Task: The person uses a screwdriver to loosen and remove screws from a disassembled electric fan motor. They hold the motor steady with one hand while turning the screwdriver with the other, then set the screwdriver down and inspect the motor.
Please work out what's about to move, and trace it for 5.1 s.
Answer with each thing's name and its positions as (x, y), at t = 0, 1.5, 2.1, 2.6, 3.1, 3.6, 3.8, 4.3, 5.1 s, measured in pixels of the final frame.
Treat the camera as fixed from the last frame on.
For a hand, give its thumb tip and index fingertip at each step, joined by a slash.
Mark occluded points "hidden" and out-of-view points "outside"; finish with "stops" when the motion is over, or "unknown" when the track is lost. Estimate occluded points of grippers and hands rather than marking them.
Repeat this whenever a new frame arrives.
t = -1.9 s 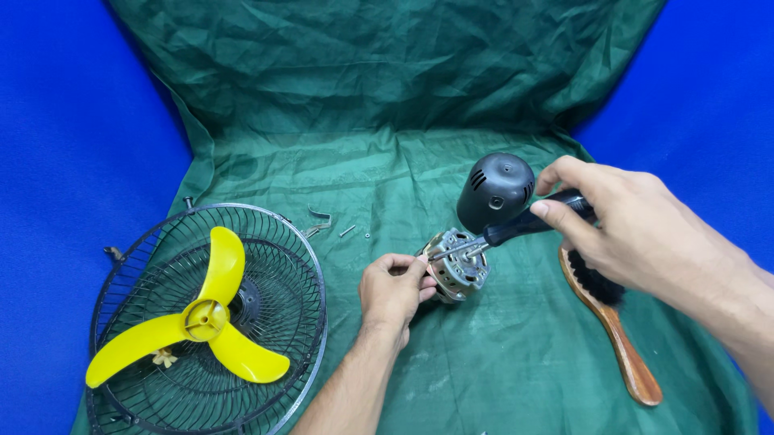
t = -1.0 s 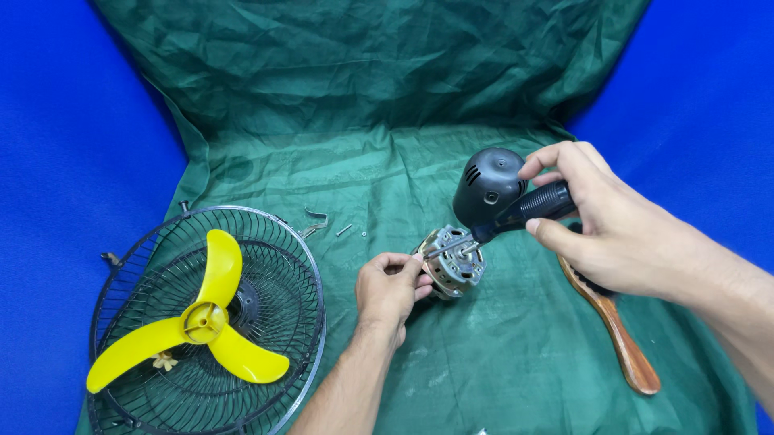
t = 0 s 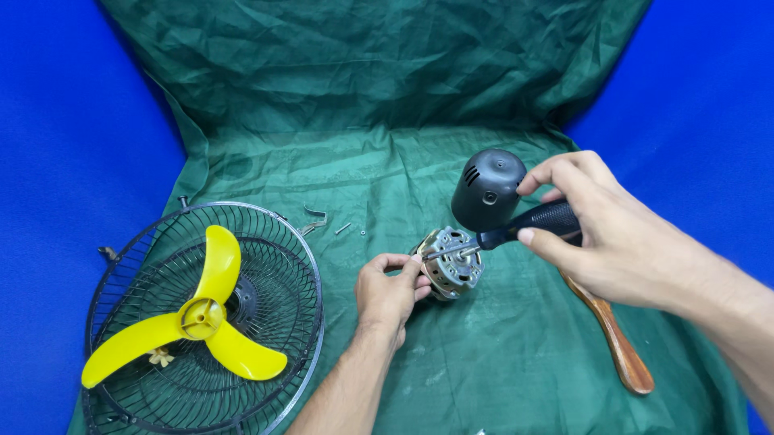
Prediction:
right hand: (532, 238)/(529, 191) (527, 220)/(534, 195) (528, 208)/(537, 194) (517, 220)/(527, 196) (528, 240)/(528, 203) (527, 245)/(516, 203) (517, 218)/(525, 195) (524, 230)/(524, 198) (532, 209)/(543, 202)

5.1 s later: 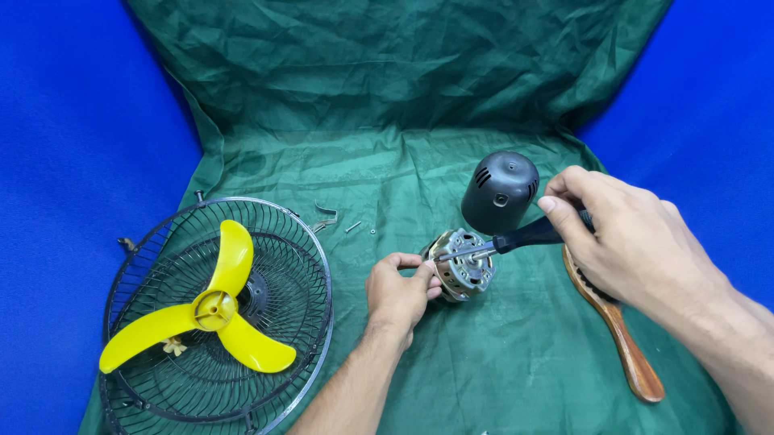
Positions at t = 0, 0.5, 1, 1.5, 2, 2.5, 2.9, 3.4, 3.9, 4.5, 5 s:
right hand: (545, 210)/(557, 204) (538, 215)/(550, 204) (537, 222)/(542, 200) (546, 235)/(546, 208) (557, 239)/(542, 200) (546, 247)/(533, 201) (536, 229)/(548, 203) (547, 213)/(556, 207) (545, 208)/(558, 203) stops

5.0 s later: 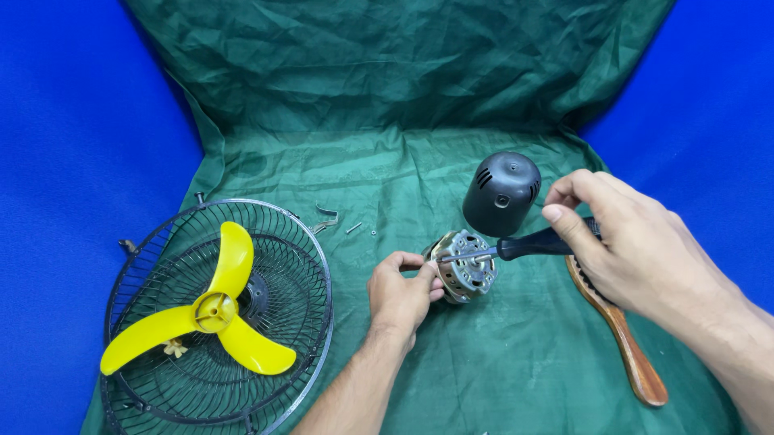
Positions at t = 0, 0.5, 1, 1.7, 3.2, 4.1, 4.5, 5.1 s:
black-handled screwdriver: (525, 245) (527, 244) (524, 241) (524, 234) (513, 233) (514, 237) stops
right hand: (547, 212)/(559, 202) (555, 208)/(563, 198) (546, 209)/(557, 202) (552, 206)/(563, 204) (537, 215)/(545, 205) (537, 234)/(538, 203) (537, 206)/(539, 189) (537, 208)/(543, 198)

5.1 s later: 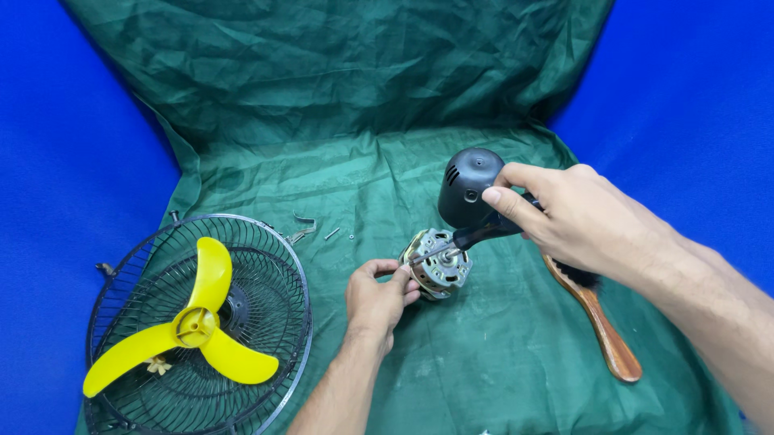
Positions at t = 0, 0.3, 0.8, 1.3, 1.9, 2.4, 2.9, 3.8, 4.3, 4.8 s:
right hand: (492, 203)/(500, 193) (499, 239)/(498, 189) (497, 224)/(494, 184) (486, 220)/(504, 193) (488, 223)/(504, 190) (497, 214)/(525, 193) (507, 216)/(527, 189) (489, 209)/(500, 175) (508, 221)/(509, 180) (503, 235)/(501, 191)

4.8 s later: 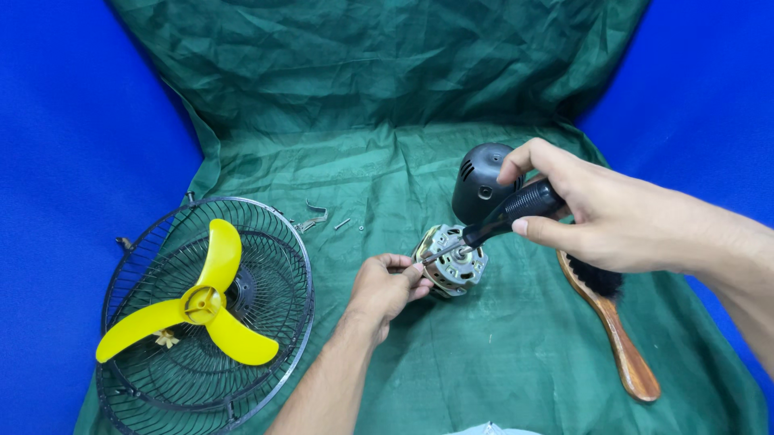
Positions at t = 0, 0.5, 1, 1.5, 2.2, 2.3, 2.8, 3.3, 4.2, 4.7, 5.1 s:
black-handled screwdriver: (491, 226) (479, 244) (491, 204) (476, 212) (427, 219) (425, 219) (423, 215) (421, 218) (399, 226) stops
metal fan motor: (451, 260) (456, 258) (449, 257) (439, 252) (437, 252) (438, 253) (439, 258) stops
right hand: (509, 229)/(511, 184) (487, 222)/(514, 217) (523, 195)/(517, 170) (496, 212)/(488, 191) (442, 206)/(422, 185) (438, 205)/(420, 186) (442, 204)/(422, 189) (448, 210)/(430, 202) (420, 229)/(396, 219) (397, 218)/(402, 196) (409, 231)/(395, 197)

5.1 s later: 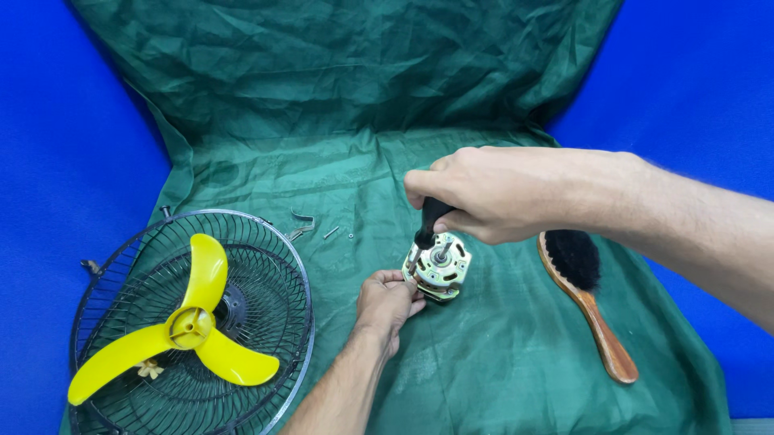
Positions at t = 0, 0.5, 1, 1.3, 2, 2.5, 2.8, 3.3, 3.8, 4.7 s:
black-handled screwdriver: (427, 230) (427, 227) (422, 232) (419, 229) (403, 237) (431, 206) (508, 154) (541, 262) (530, 307) (518, 288)
metal fan motor: (437, 266) (437, 267) (438, 267) (433, 263) (435, 267) (439, 265) (435, 264) (438, 266) (440, 266) (445, 283)
left hand: (414, 280)/(410, 276) (415, 283)/(410, 278) (417, 278)/(410, 276) (415, 280)/(409, 277) (415, 281)/(409, 279) (411, 281)/(411, 278) (409, 279)/(407, 277) (398, 278)/(398, 274) (409, 253)/(406, 266) (448, 274)/(424, 266)
right hand: (435, 239)/(418, 205) (433, 239)/(417, 188) (419, 234)/(415, 199) (417, 226)/(420, 187) (385, 239)/(386, 201) (427, 187)/(433, 156) (547, 60)/(536, 88) (471, 224)/(474, 218) (457, 259)/(460, 269) (456, 267)/(448, 244)

